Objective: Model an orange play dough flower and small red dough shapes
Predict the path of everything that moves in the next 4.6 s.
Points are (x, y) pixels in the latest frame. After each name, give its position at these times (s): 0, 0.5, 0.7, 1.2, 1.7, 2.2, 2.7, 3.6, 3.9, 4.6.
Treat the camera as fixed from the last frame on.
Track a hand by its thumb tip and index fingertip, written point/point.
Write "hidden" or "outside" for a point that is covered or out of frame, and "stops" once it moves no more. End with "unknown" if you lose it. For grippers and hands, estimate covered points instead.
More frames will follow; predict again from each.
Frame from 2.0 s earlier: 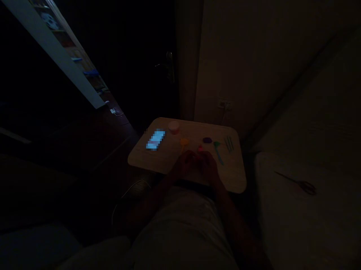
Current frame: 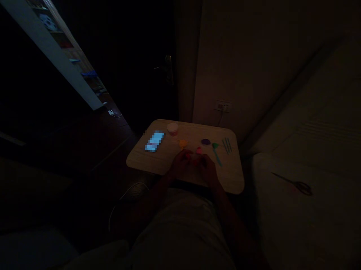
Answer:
red play dough lump: (195, 159) (195, 160) (195, 161) (194, 159) (197, 160) (199, 160) (202, 160) stops
left hand: (190, 159)/(192, 154) (191, 155)/(189, 162) (191, 155)/(190, 164) (193, 159)/(191, 158) (189, 154)/(192, 153) (189, 154)/(190, 159) (191, 174)/(196, 163) (199, 181)/(198, 162) (200, 179)/(198, 160) (201, 166)/(195, 151)
right hand: (198, 161)/(198, 162) (195, 162)/(195, 163) (195, 163)/(195, 163) (196, 161)/(196, 162) (200, 160)/(201, 160) (202, 159)/(202, 160) (205, 159)/(206, 160) stops

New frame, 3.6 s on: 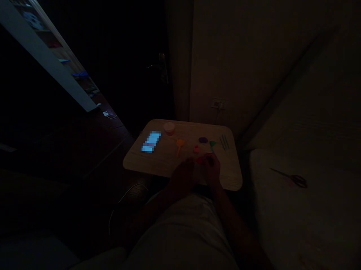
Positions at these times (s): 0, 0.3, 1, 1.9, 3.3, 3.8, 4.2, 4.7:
left hand: (198, 180)/(196, 161) (199, 178)/(196, 159) (199, 165)/(193, 150) (197, 168)/(193, 153) (190, 162)/(191, 164) (187, 161)/(191, 158) (192, 163)/(192, 165) (189, 161)/(192, 161)

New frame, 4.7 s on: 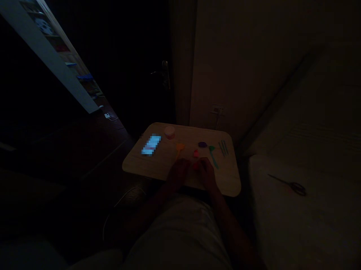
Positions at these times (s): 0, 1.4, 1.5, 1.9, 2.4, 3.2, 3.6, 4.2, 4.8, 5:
right hand: (199, 162)/(198, 164) (198, 163)/(196, 163) (198, 163)/(196, 164) (196, 164)/(195, 165) (196, 164)/(194, 165) (195, 164)/(194, 166) (195, 164)/(193, 165) (195, 164)/(193, 166) (194, 165)/(191, 167) (193, 164)/(190, 167)

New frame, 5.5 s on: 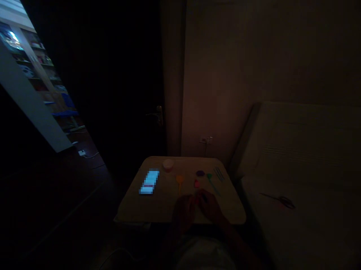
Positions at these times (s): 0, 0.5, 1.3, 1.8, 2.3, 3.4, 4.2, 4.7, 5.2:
red play dough lump: (196, 197) (197, 196) (199, 194) (204, 191) (202, 192) (202, 194) stops
left hand: (192, 201)/(195, 204) (193, 201)/(195, 204) (191, 198)/(194, 199) (193, 192)/(196, 196) (194, 194)/(197, 196) (195, 194)/(197, 195) (196, 194)/(198, 196) (196, 194)/(198, 195) (195, 194)/(197, 198)
right hand: (199, 195)/(197, 199) (199, 195)/(197, 199) (201, 192)/(199, 196) (209, 188)/(203, 193) (205, 189)/(202, 195) (200, 194)/(199, 193) stops

